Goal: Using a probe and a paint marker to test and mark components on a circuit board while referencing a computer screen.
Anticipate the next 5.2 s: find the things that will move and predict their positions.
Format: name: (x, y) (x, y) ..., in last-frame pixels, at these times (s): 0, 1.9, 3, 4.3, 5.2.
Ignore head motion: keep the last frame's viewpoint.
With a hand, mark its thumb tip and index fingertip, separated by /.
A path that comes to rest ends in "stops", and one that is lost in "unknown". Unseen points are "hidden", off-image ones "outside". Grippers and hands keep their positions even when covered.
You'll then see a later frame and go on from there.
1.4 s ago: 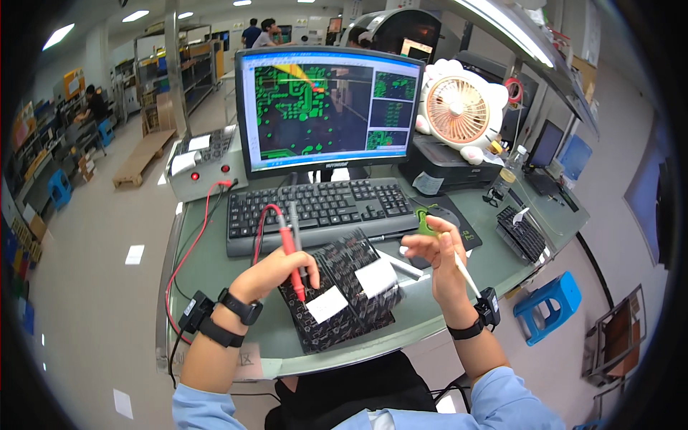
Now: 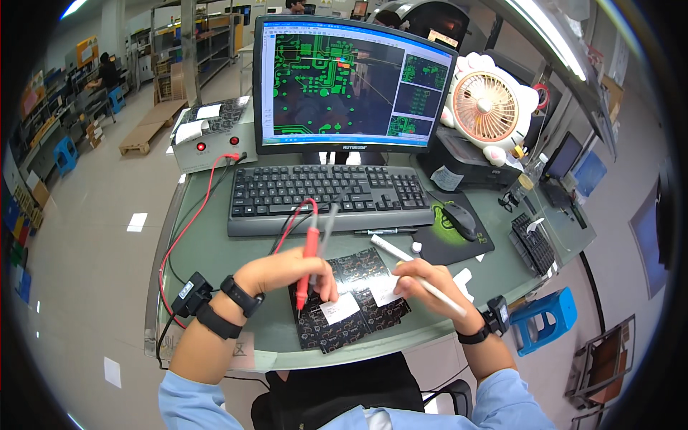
red and grey test probe pair: (312, 256) (325, 264) (323, 262) (324, 260) (328, 267)
slim white pen tool with yellow grip: (434, 291) hidden (606, 292) (575, 299) (440, 239)
left hand: (327, 269)/(323, 298) (346, 278)/(345, 278) (344, 277)/(346, 278) (349, 276)/(351, 276) (350, 283)/(350, 284)

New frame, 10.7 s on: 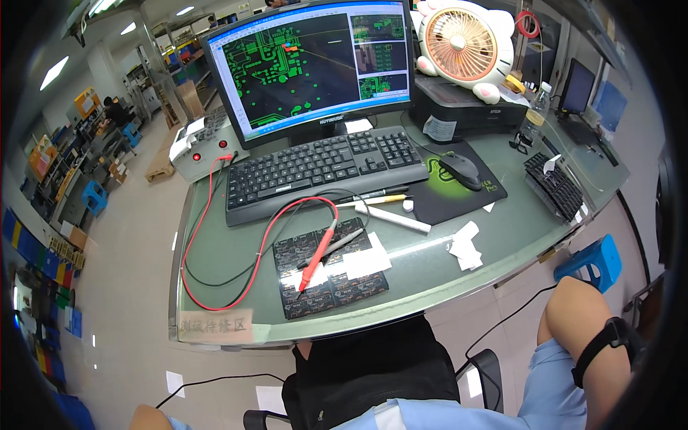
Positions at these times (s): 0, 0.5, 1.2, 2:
red and grey test probe pair: (323, 249) (323, 249) (314, 211) (290, 212)
slim white pen tool with yellow grip: (373, 201) (373, 201) (370, 204) (436, 184)

